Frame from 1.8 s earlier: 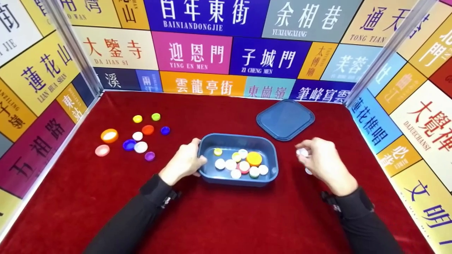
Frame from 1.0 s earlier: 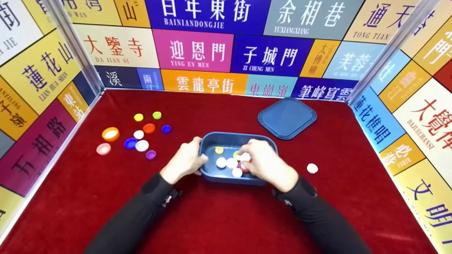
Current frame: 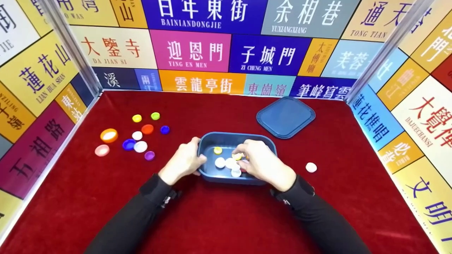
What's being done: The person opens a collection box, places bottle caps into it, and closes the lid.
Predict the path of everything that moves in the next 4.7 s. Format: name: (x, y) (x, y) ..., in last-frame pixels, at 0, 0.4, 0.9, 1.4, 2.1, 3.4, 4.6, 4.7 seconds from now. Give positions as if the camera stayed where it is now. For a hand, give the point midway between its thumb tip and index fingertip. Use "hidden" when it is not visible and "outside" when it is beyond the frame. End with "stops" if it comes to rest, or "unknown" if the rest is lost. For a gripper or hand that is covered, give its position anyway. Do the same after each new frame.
white bottle cap: (311, 167) (311, 167) (311, 167) hidden hidden (309, 166) (297, 153) (293, 149)
right hand: (240, 156) (244, 153) (256, 148) (278, 142) (302, 148) (308, 164) (296, 149) (291, 146)

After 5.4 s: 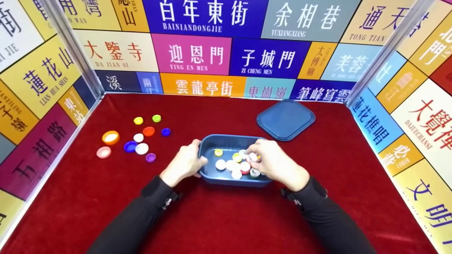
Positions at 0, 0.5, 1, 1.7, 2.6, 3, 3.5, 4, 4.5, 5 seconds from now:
white bottle cap: (253, 157) (246, 163) stops
left hand: (209, 149) (209, 150) (210, 150) (209, 150) (209, 150) (209, 149) (209, 149) (197, 133) (185, 128) (179, 130)
right hand: (251, 155) (248, 159) (250, 154) (268, 137) (270, 152) stops

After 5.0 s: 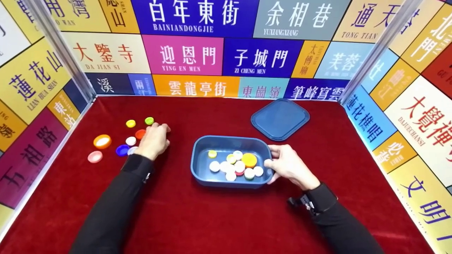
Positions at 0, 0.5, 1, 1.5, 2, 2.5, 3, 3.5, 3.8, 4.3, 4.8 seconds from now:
small blue bottle cap: (163, 136) (165, 136) (174, 136) (200, 143) (220, 160) (223, 164) stops
left hand: (172, 133) (170, 134) (182, 133) (210, 141) (230, 158) (232, 160) (226, 152) (214, 135) (200, 123) (177, 116) (166, 119)

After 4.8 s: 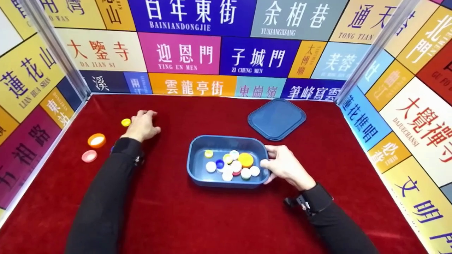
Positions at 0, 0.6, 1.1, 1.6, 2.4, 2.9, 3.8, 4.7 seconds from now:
lime green bottle cap: hidden hidden (159, 121) (180, 127) (207, 156) (211, 165) stops
left hand: (163, 118) (159, 121) (169, 119) (191, 126) (217, 157) (220, 161) (213, 149) (184, 132)

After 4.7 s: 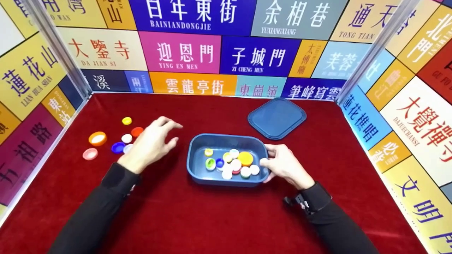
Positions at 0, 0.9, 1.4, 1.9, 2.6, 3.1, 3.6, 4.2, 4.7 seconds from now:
large orange cap with white liner: (97, 138) (99, 137) (100, 137) (101, 138) (113, 131) (138, 126) (170, 130) (202, 143) (215, 162)
left hand: (184, 130) (125, 125) (109, 132) (107, 133) (121, 126) (148, 122) (179, 126) (212, 141) (226, 159)

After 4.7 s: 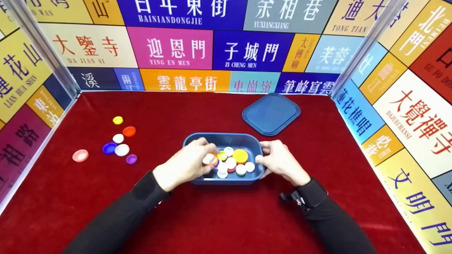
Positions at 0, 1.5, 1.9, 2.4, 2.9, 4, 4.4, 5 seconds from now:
large orange cap with white liner: (210, 160) (208, 172) stops
pink bottle cap: (81, 155) (81, 155) (81, 155) (81, 155) (81, 155) hidden hidden (100, 143)
left hand: (220, 157) (206, 141) (180, 129) (148, 125) (122, 130) (96, 149) (94, 149) (109, 138)

